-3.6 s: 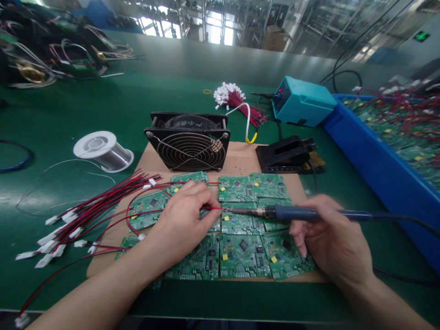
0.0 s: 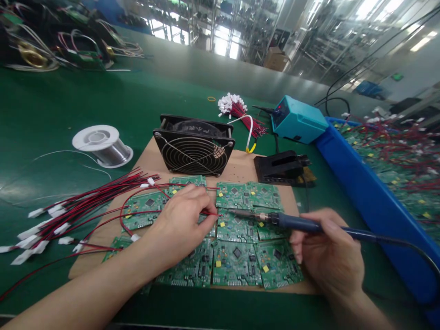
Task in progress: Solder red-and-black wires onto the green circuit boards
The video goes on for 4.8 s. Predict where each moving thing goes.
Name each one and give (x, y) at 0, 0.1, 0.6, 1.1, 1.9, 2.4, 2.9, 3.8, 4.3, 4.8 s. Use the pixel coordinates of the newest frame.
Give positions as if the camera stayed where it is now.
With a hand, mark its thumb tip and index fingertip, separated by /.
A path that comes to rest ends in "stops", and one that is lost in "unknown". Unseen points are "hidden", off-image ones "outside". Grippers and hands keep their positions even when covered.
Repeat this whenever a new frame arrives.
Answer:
right hand: (320, 218)/(305, 221) (316, 219)/(301, 222) (309, 219)/(298, 222) (312, 219)/(300, 222) (309, 219)/(296, 222) (313, 215)/(300, 219) (314, 215)/(301, 219) (310, 214)/(298, 220) (308, 215)/(295, 220) (307, 216)/(295, 221)

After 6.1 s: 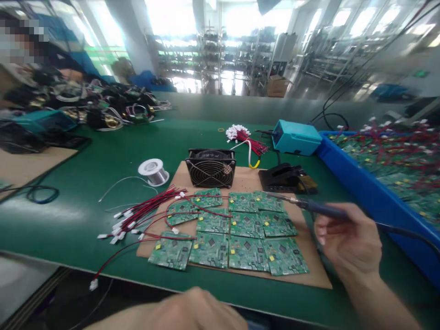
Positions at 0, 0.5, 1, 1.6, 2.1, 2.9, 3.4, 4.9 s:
blue soldering iron: (324, 210) (322, 210) (321, 209) (319, 212) (324, 213) (329, 214) (327, 214) (302, 255)
red-and-black wire with white connector: hidden hidden (145, 236) (110, 218) (132, 226) (172, 240) (174, 236) (179, 239)

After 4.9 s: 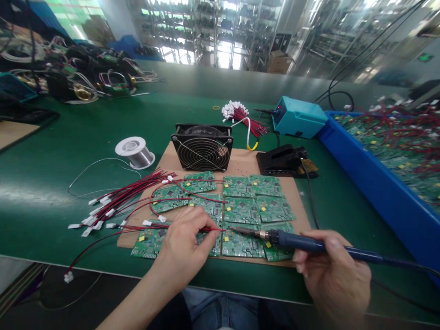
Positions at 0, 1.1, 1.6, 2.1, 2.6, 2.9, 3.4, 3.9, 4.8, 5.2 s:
right hand: (323, 233)/(306, 236) (316, 231)/(301, 236) (314, 228)/(299, 234) (318, 229)/(301, 234) (316, 229)/(299, 234) (313, 229)/(298, 234) (319, 230)/(302, 235) (319, 230)/(304, 235) (321, 229)/(303, 233) (315, 228)/(299, 233)

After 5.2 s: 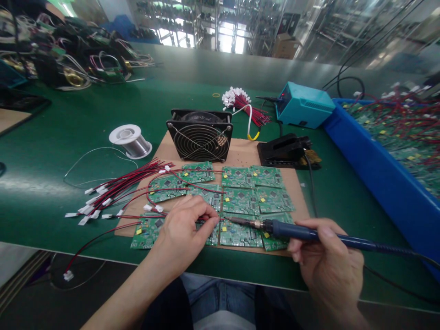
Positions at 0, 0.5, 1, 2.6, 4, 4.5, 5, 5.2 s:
blue soldering iron: (296, 232) (295, 232) (305, 232) hidden (366, 188) (373, 182) (318, 226) (304, 221)
red-and-black wire with white connector: (162, 217) (161, 217) (162, 218) (171, 221) stops
red-and-black wire with white connector: hidden hidden hidden hidden hidden (167, 193) (223, 214) (226, 217)
left hand: (214, 213)/(213, 223) (214, 214)/(213, 224) (213, 213)/(212, 223) (155, 206)/(163, 205) unknown
right hand: (316, 220)/(300, 225) (315, 220)/(298, 225) (330, 222)/(310, 226) unknown

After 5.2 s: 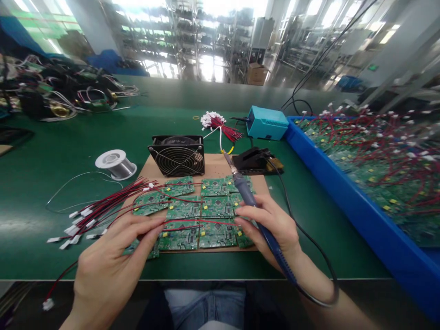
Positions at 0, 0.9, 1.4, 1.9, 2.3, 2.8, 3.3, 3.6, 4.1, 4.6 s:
blue soldering iron: (256, 213) (255, 218) (245, 225) (309, 177) (300, 175) (302, 174) (261, 193) (262, 196) (262, 196) (283, 174)
red-and-black wire with white connector: (199, 219) (209, 224) (206, 232) (198, 191) (218, 181) (202, 196) (189, 205) (184, 206) (182, 202) (225, 178)
left hand: (158, 226)/(164, 221) (193, 225)/(200, 226) (214, 232)/(214, 243) (214, 192)/(210, 197) (226, 184)/(223, 187) (239, 202)/(238, 210) (227, 197)/(231, 199) (223, 192)/(223, 199) (222, 186)/(221, 193) (224, 177)/(223, 183)
right hand: (240, 219)/(234, 215) (240, 225)/(237, 226) (238, 230)/(227, 232) (317, 175)/(312, 169) (313, 169)/(305, 172) (310, 178)/(304, 168) (257, 201)/(251, 199) (257, 202)/(252, 199) (259, 202)/(253, 201) (293, 174)/(284, 168)

